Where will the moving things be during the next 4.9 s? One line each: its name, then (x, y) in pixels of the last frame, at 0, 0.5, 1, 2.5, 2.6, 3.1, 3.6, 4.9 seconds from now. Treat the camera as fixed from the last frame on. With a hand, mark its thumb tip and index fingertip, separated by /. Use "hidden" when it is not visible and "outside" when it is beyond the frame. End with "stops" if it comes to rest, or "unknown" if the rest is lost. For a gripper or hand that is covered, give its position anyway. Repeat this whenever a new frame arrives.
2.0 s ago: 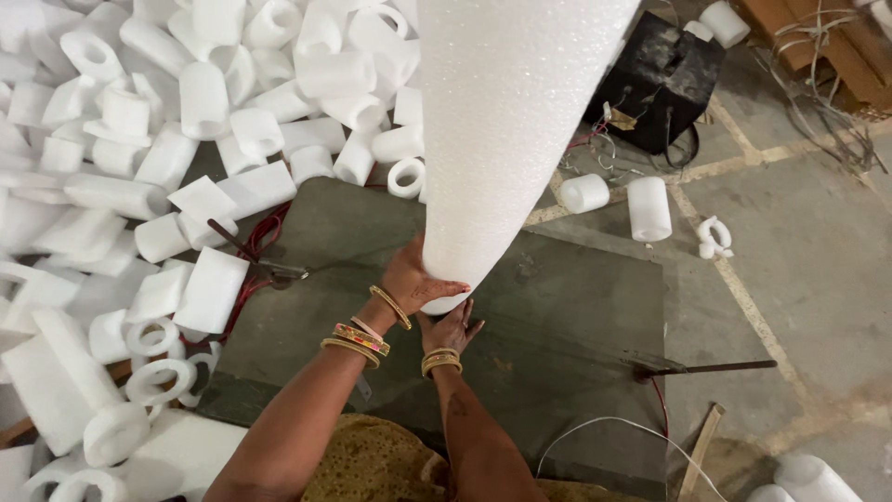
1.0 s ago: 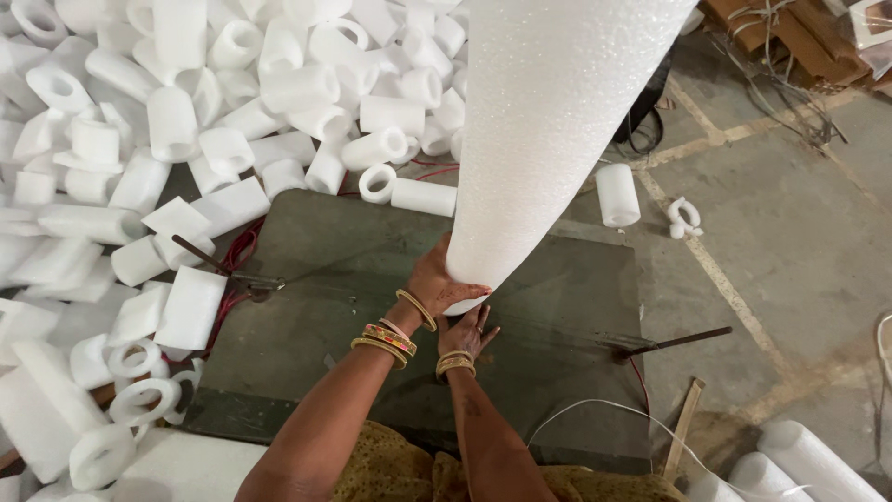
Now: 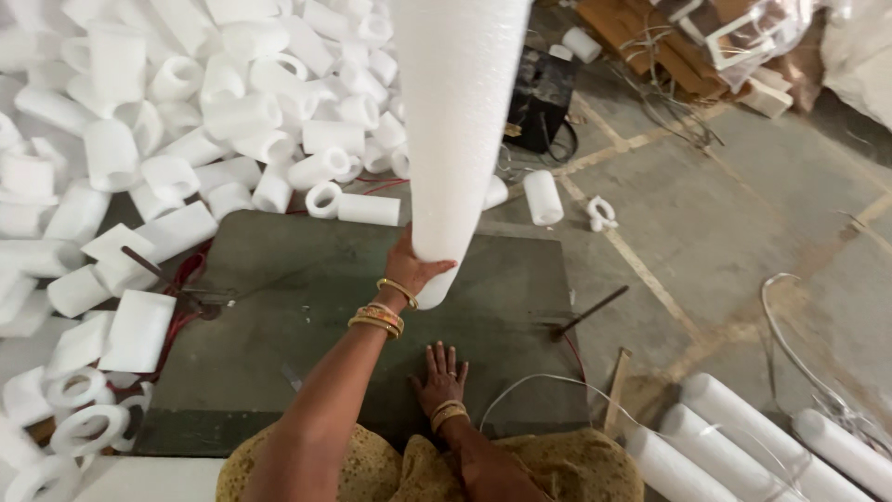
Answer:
long white foam tube: (454, 125) (322, 121) (22, 284) (157, 210) (216, 197) (441, 161) (518, 139) (481, 100)
short white foam tube piece: hidden (474, 291) (403, 347) hidden hidden hidden hidden hidden
left hand: (454, 263)/(427, 221) (436, 239)/(409, 197) (201, 313)/(192, 289) (340, 374)/(292, 323) (369, 377)/(319, 317) (420, 382)/(387, 305) (434, 368)/(412, 291) (382, 299)/(366, 230)
right hand: (413, 376)/(432, 347) (442, 309)/(508, 255) (393, 367)/(424, 289) (370, 392)/(397, 350) (375, 388)/(401, 342) (430, 348)/(406, 339) (400, 365)/(423, 347) (363, 324)/(401, 304)

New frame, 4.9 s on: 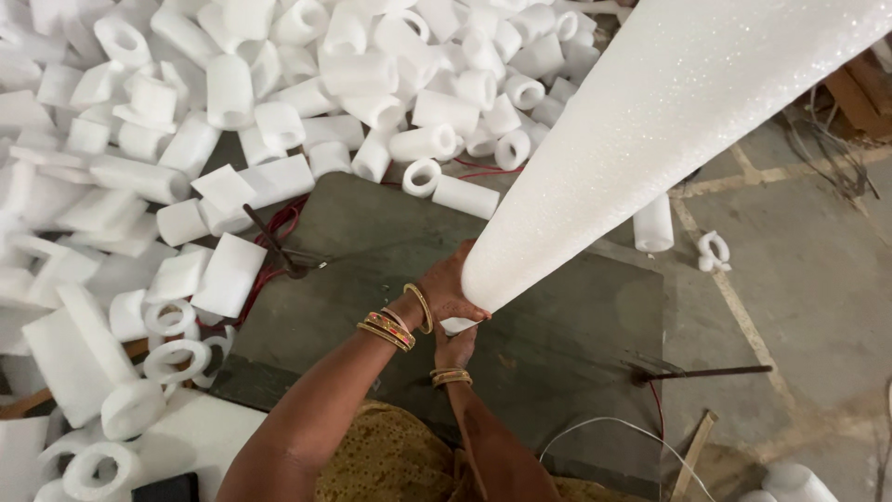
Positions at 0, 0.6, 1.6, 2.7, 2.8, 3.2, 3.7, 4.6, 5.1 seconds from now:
long white foam tube: (641, 125) (570, 118) (620, 139) (708, 157) (706, 150) (616, 106) (287, 114) (117, 242) (91, 238)
short white foam tube piece: hidden hidden hidden hidden hidden (578, 290) (532, 316) hidden hidden
left hand: (487, 321)/(483, 240) (464, 300)/(454, 224) (513, 302)/(502, 226) (556, 319)/(548, 245) (560, 312)/(548, 238) (609, 244)/(584, 148) (448, 270)/(442, 233) (340, 318)/(355, 297) (398, 418)/(394, 359)
right hand: (436, 322)/(476, 311) (416, 310)/(454, 294) (454, 313)/(483, 302) (490, 330)/(522, 317) (489, 335)/(525, 319) (496, 360)/(510, 344) (507, 342)/(558, 285) (448, 269)/(509, 146) (411, 448)/(417, 361)

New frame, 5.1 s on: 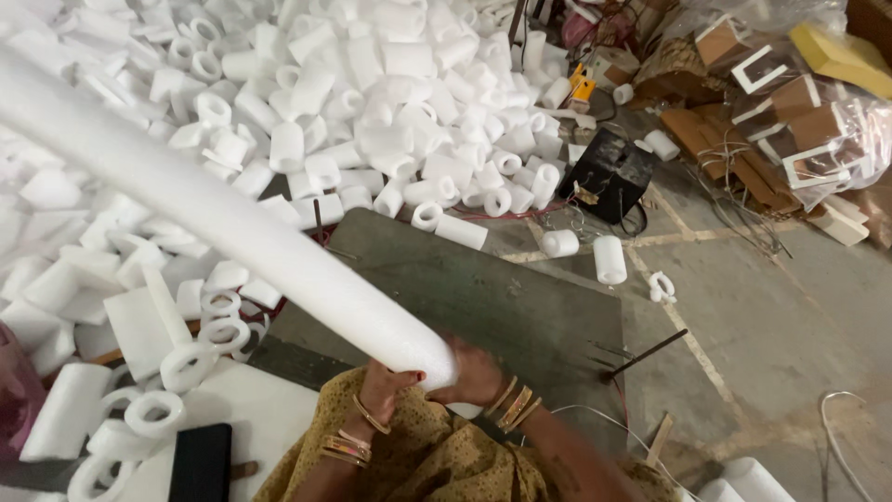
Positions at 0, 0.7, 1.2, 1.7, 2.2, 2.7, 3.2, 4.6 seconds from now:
long white foam tube: (209, 216) (459, 192) (584, 201) (614, 204) (631, 211) (659, 214) (635, 203) (624, 202)
left hand: (417, 369)/(410, 333) (498, 327)/(485, 294) (536, 333)/(521, 285) (560, 309)/(545, 269) (585, 298)/(570, 259) (603, 297)/(589, 251) (590, 283)/(575, 242) (601, 276)/(583, 231)
right hand: (425, 400)/(429, 335) (449, 375)/(485, 343) (481, 353)/(492, 342) (475, 355)/(515, 341) (495, 349)/(529, 342) (516, 345)/(537, 340) (505, 337)/(525, 329) (511, 333)/(535, 329)

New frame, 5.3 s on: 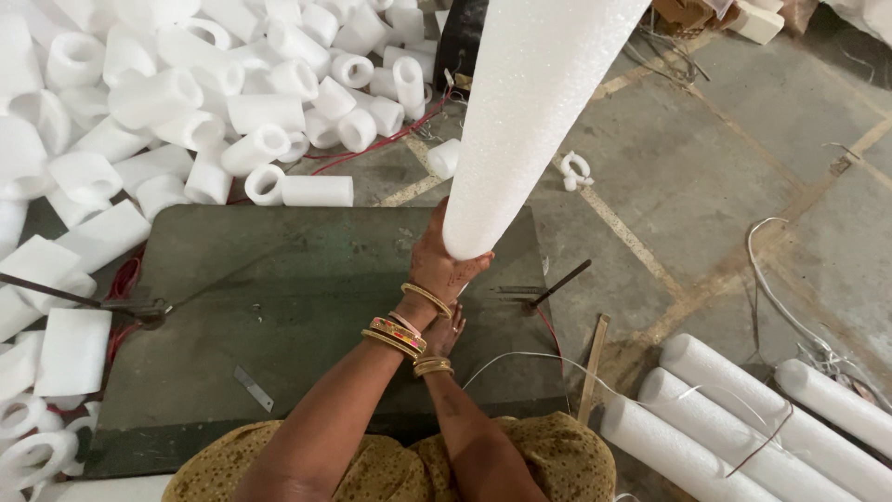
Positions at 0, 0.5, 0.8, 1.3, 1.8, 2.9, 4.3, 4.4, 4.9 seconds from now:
long white foam tube: (527, 109) (514, 108) (508, 106) (484, 105) (485, 105) outside outside outside outside
left hand: (495, 255)/(457, 195) (488, 250)/(451, 192) (481, 250)/(441, 193) (468, 246)/(426, 189) (466, 245)/(423, 188) (112, 373)/(104, 369) (90, 478)/(92, 455) (110, 475)/(110, 452) outside/(155, 444)
right hand: (410, 312)/(449, 294) (424, 321)/(441, 296) (418, 322)/(437, 298) (412, 320)/(428, 295) (410, 319)/(428, 293) (367, 332)/(365, 250) (145, 304)/(113, 163) (210, 436)/(176, 330) (319, 485)/(314, 410)

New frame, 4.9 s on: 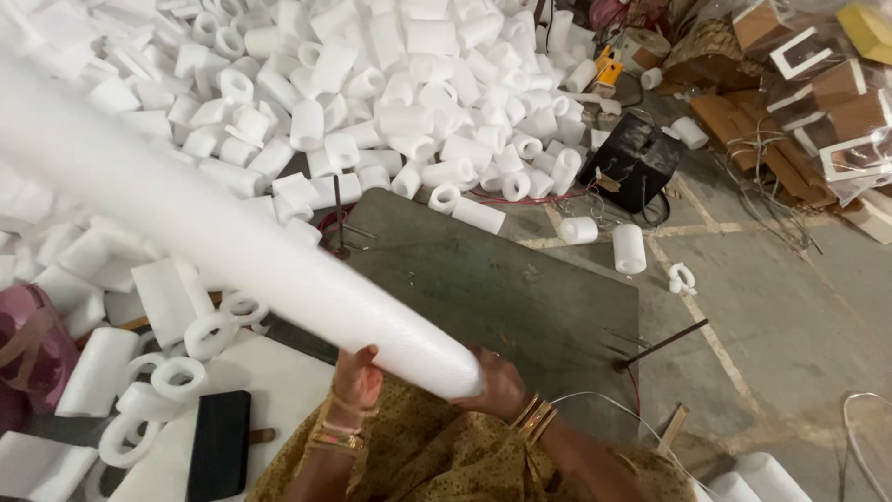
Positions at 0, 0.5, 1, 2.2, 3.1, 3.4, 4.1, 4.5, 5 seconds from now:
long white foam tube: (216, 240) (480, 166) (717, 207) (655, 191) (622, 191) (637, 193) (680, 194) (654, 189) (643, 182)
left hand: (371, 346)/(379, 309) (525, 297)/(479, 244) (578, 349)/(569, 277) (579, 296)/(571, 237) (584, 285)/(566, 233) (593, 286)/(577, 233) (619, 292)/(603, 236) (610, 285)/(589, 233) (597, 280)/(581, 223)
right hand: (449, 401)/(462, 344) (503, 336)/(510, 317) (507, 348)/(553, 346) (508, 329)/(539, 327) (502, 321)/(533, 318) (512, 323)/(539, 319) (538, 328)/(554, 334) (532, 335)/(548, 329) (521, 331)/(535, 321)

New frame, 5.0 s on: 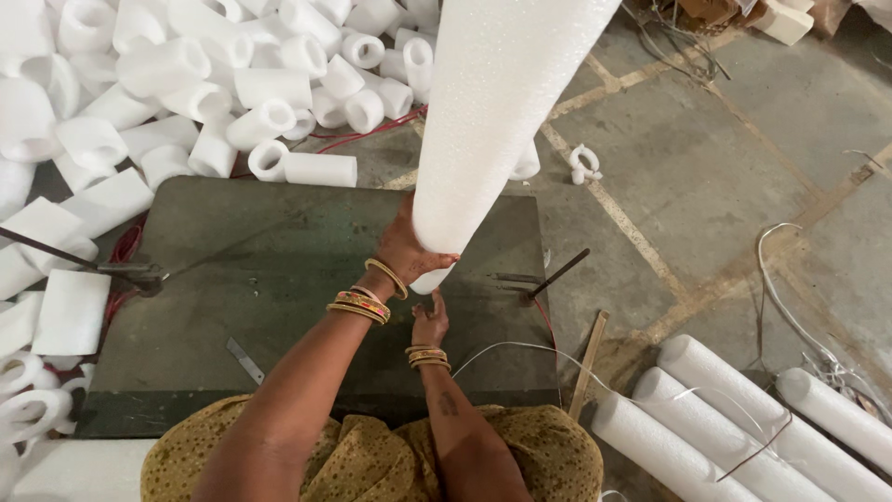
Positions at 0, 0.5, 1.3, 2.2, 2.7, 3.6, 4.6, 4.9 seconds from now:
long white foam tube: (491, 105) (469, 101) (447, 97) (421, 101) (415, 104) outside outside (164, 155)
short white foam tube piece: hidden hidden hidden hidden (393, 281) (367, 321) hidden hidden
left hand: (459, 262)/(424, 185) (446, 257)/(410, 185) (428, 256)/(388, 183) (419, 258)/(376, 181) (414, 248)/(374, 181) (33, 339)/(72, 284) (256, 417)/(246, 345) (296, 372)/(274, 308)
right hand: (419, 302)/(435, 284) (413, 300)/(426, 280) (399, 304)/(414, 279) (392, 309)/(405, 276) (388, 310)/(403, 278) (351, 334)/(364, 253) (300, 415)/(302, 312) (329, 366)/(370, 310)

